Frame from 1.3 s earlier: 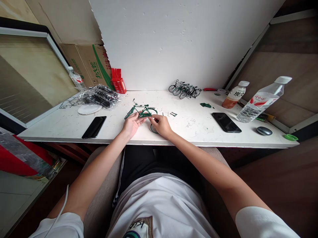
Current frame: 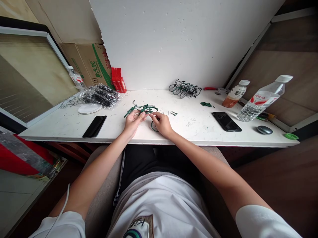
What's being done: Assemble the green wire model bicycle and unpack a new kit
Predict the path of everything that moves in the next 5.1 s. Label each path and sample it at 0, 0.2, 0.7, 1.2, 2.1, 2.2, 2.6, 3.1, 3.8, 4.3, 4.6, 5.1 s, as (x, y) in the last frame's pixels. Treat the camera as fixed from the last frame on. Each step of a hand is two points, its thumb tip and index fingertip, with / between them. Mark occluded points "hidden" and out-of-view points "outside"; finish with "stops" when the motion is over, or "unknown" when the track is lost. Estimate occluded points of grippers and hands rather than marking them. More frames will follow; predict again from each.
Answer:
right hand: (150, 114)/(149, 117) (150, 113)/(150, 118) (150, 114)/(152, 114) (151, 116)/(149, 114) (149, 117)/(149, 114) (150, 117)/(149, 115) (151, 116)/(150, 115) (146, 121)/(148, 115) (147, 120)/(148, 116) stops

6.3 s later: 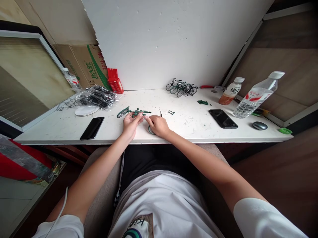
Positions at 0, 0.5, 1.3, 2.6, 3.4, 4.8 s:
small spoked model wheel: (152, 129) (151, 130) (145, 127) (150, 114) stops
right hand: (144, 116)/(150, 126) (141, 122)/(148, 126) (146, 122)/(141, 120) (151, 114)/(147, 113) (151, 115)/(149, 115) (151, 114)/(151, 115)

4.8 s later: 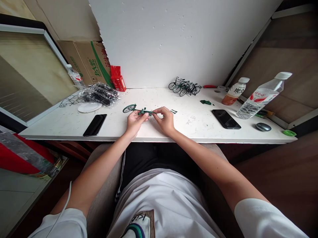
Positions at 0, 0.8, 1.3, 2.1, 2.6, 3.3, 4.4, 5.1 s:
right hand: (153, 113)/(153, 113) (152, 115)/(150, 113) (148, 118)/(147, 111) (153, 116)/(151, 112) (154, 117)/(153, 107) (153, 119)/(151, 106) (153, 111)/(152, 111) (153, 112)/(154, 109)

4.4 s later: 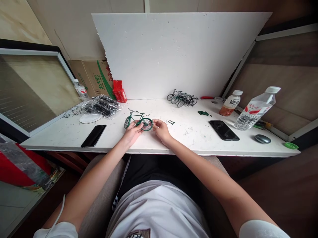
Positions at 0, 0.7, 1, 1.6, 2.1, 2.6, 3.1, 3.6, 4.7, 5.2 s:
green model bicycle: (138, 121) (141, 122) (142, 123) (141, 122) (139, 122) (139, 122) (131, 120) stops
small spoked model wheel: (147, 124) (147, 126) (146, 125) (147, 126) (148, 126) (147, 126) (140, 123) stops
left hand: (143, 124)/(139, 122) (145, 125)/(144, 122) (144, 124)/(142, 124) (145, 124)/(143, 122) (146, 125)/(142, 121) (146, 125)/(142, 122) (139, 122)/(133, 120) stops
right hand: (150, 122)/(150, 122) (149, 123)/(151, 120) (150, 123)/(150, 120) (151, 119)/(149, 120) (150, 120)/(150, 120) (149, 122)/(149, 121) (169, 117)/(164, 115) (167, 121)/(164, 117) (147, 121)/(147, 123) (146, 122)/(146, 124)

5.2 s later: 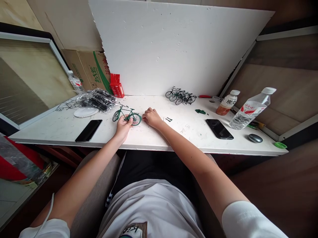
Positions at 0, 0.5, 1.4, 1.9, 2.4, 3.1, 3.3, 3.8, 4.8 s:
small spoked model wheel: (135, 119) (136, 120) (139, 120) stops
left hand: (135, 117)/(129, 116) (135, 117)/(130, 117) (138, 118)/(132, 117) (141, 120)/(136, 118) stops
right hand: (143, 118)/(143, 120) (147, 110)/(144, 112) (145, 114)/(141, 116) (144, 116)/(141, 119) (145, 117)/(141, 120) (146, 119)/(142, 121) (145, 119)/(142, 121) (139, 118)/(145, 124) (140, 120)/(144, 122)

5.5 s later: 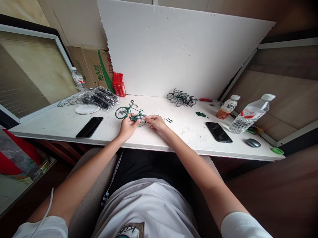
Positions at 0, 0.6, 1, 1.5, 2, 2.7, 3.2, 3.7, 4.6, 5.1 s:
right hand: (141, 118)/(144, 120) (141, 117)/(144, 119) (141, 117)/(146, 117) (141, 116)/(144, 114) (142, 116)/(145, 115) (143, 116)/(145, 116) (144, 118)/(146, 118) (145, 120)/(146, 118) (178, 140)/(177, 136) (179, 139)/(178, 138)

